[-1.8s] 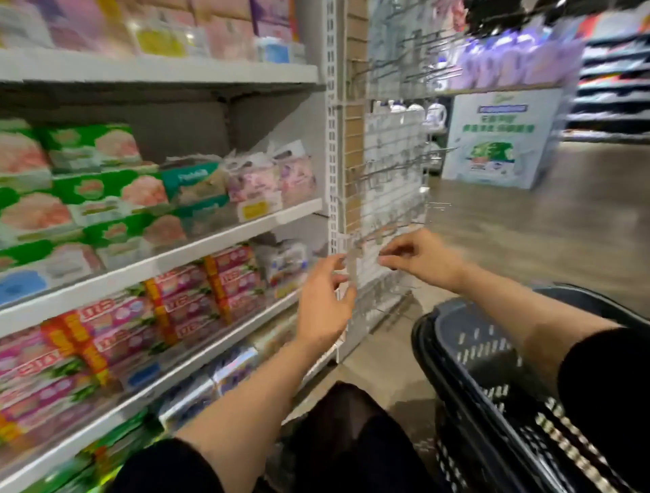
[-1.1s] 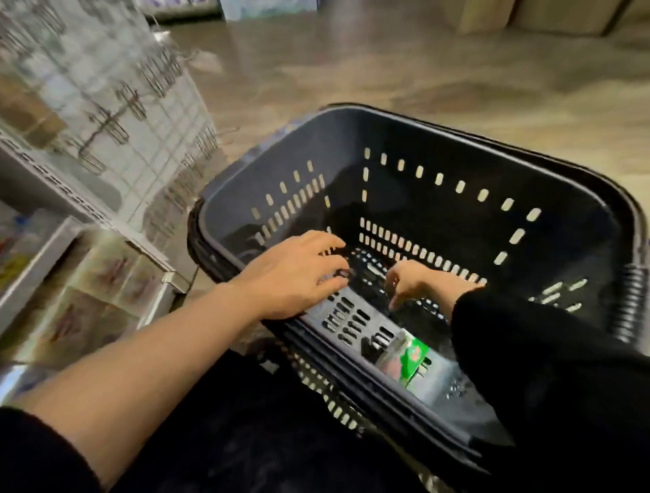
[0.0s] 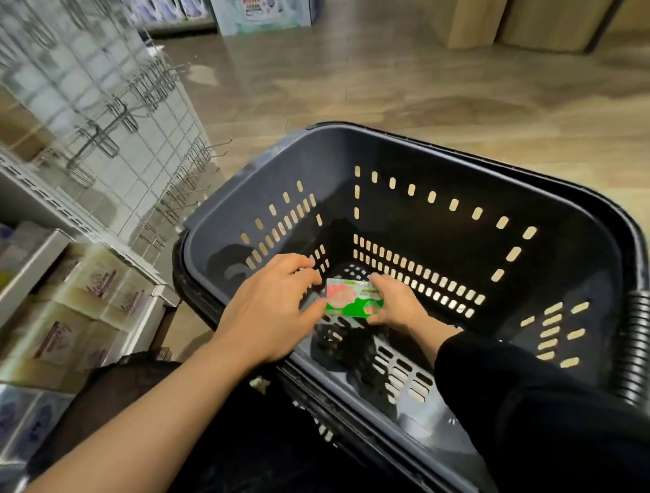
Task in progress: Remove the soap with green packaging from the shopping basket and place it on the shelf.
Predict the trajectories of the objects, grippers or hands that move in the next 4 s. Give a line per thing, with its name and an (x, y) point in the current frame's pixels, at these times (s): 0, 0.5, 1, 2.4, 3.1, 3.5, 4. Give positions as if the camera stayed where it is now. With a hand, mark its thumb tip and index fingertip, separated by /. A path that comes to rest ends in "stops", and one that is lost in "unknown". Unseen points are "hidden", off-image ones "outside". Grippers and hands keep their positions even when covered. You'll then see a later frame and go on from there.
green soap box with pink flower: (353, 298) (188, 105) hidden hidden hidden hidden hidden
left hand: (326, 293)/(322, 277) (227, 274)/(217, 265) unknown
right hand: (366, 320)/(368, 285) (206, 153)/(232, 128) unknown

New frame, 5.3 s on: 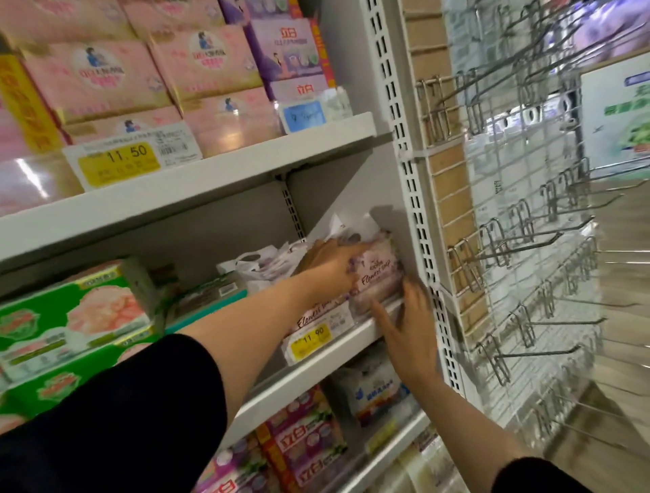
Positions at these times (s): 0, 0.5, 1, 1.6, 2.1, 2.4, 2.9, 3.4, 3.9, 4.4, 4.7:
green soap box with pink flower: (76, 313) (76, 313) (76, 313) (76, 313) (76, 313) (76, 313) (83, 311) (89, 311) (59, 326) stops
left hand: (355, 267)/(375, 236) (367, 267)/(371, 241) (363, 266)/(370, 239) (193, 410)/(177, 354) (185, 434)/(179, 377) (181, 434)/(173, 379) (5, 479)/outside outside outside outside outside
right hand: (372, 296)/(404, 273) (376, 301)/(406, 278) (375, 299)/(410, 278) (224, 338)/(243, 277) (244, 313)/(203, 296) (233, 322)/(209, 289) (93, 277)/(120, 256) (96, 276)/(127, 256) (44, 425)/(141, 324) (42, 416)/(124, 321) outside

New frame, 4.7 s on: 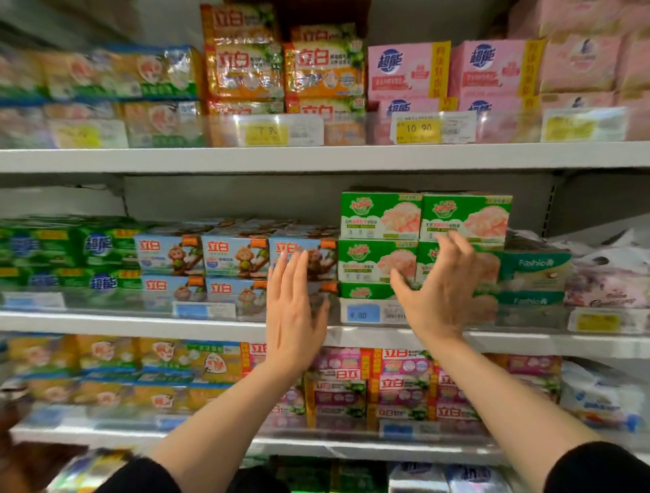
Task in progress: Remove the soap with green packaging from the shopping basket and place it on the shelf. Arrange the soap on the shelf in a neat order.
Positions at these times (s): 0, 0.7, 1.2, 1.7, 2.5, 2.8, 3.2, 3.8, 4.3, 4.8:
left hand: (324, 297)/(301, 252) (237, 288)/(235, 229) (249, 276)/(240, 233) (228, 276)/(218, 229) (120, 259)/(116, 215) (99, 262)/(85, 220) (38, 278)/outside outside outside outside
right hand: (393, 265)/(439, 235) (282, 288)/(294, 232) (274, 264)/(298, 230) (278, 279)/(299, 246) (137, 255)/(173, 225) (114, 252)/(166, 222) (100, 248)/(118, 221) (28, 264)/(47, 213) (39, 273)/(38, 222) (50, 275)/(34, 218)

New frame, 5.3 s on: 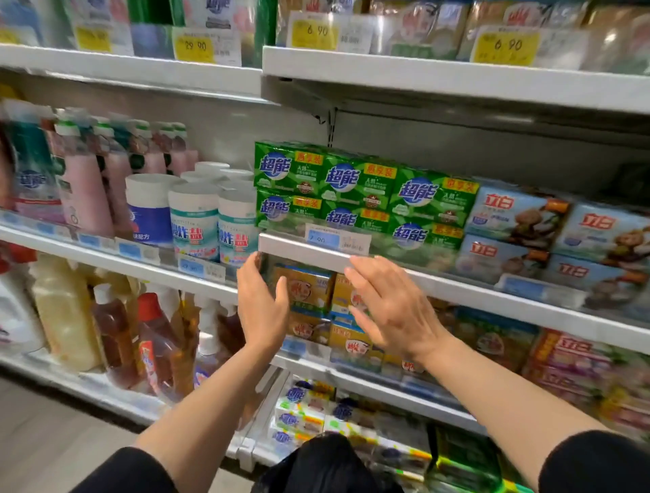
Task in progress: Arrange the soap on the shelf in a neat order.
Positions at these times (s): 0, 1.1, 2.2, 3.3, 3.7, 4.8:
yellow soap pack with blue trim: (348, 297) (348, 297) (361, 304) (363, 302) (360, 303) (362, 329)
left hand: (282, 276)/(258, 251) (324, 314)/(273, 294) (324, 317)/(271, 294) (333, 323)/(305, 291) (326, 332)/(292, 295) (339, 315)/(330, 307)
right hand: (354, 306)/(351, 265) (376, 325)/(388, 329) (379, 334)/(388, 321) (373, 327)/(385, 325) (353, 329)/(374, 306) (368, 362)/(389, 304)

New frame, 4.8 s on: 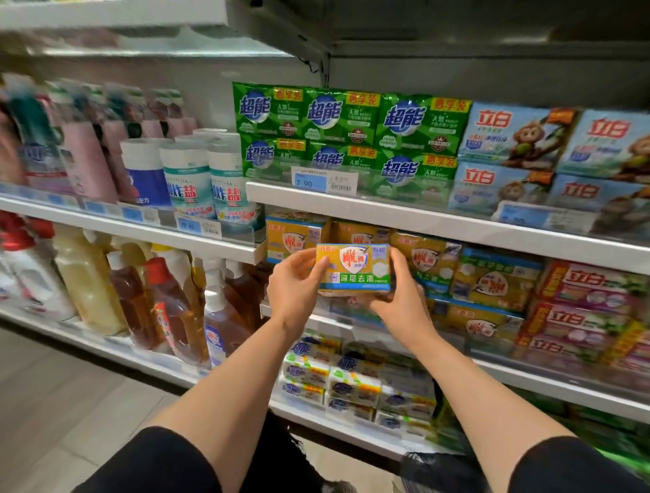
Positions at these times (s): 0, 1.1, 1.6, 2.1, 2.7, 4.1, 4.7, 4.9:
yellow soap pack with blue trim: (352, 268) (358, 248) (356, 249) stops
left hand: (329, 257)/(321, 251) (330, 261)/(288, 232) (319, 258)/(292, 237) (376, 286)/(357, 253) (420, 286)/(408, 233) (398, 284)/(382, 252) (398, 268)/(373, 251) (399, 264)/(368, 233)
right hand: (362, 304)/(382, 246) (352, 254)/(378, 229) (364, 258)/(371, 230) (424, 281)/(436, 275) (444, 289)/(478, 279) (427, 266)/(454, 261) (432, 277)/(468, 253) (428, 281)/(445, 262)

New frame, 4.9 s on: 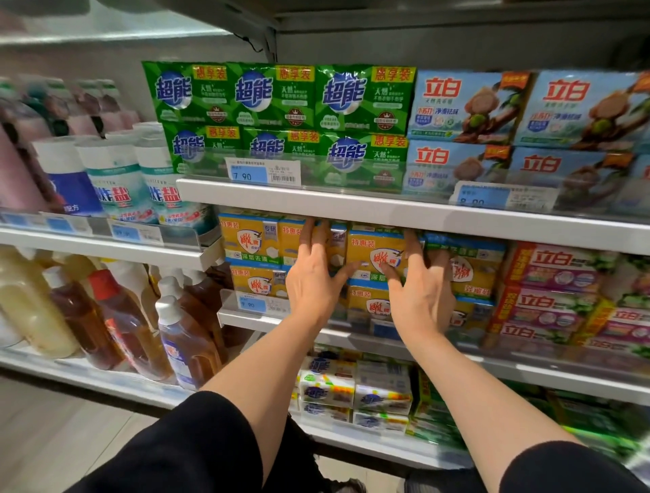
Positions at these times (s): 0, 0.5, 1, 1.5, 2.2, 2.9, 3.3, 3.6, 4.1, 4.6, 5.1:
yellow soap pack with blue trim: (467, 266) (467, 266) (467, 266) (466, 269) (466, 289) (486, 307) (480, 299) (475, 307) (487, 346) (485, 305) (496, 282)
left hand: (358, 258)/(323, 226) (358, 273)/(330, 239) (436, 310)/(429, 253) (463, 282)/(444, 236) (424, 304)/(435, 262) (471, 358)/(459, 254) (480, 319)/(448, 262) (482, 304)/(454, 282) (488, 393)/(480, 280) (498, 354)/(458, 290) (418, 285)/(378, 240)
right hand: (392, 274)/(408, 252) (387, 278)/(410, 257) (472, 296)/(500, 290) (478, 294)/(487, 303) (478, 321)/(523, 268) (517, 278)/(506, 289) (518, 300)/(511, 294) (489, 350)/(519, 277) (512, 371)/(486, 291) (487, 332)/(537, 288) (487, 306)/(522, 266)

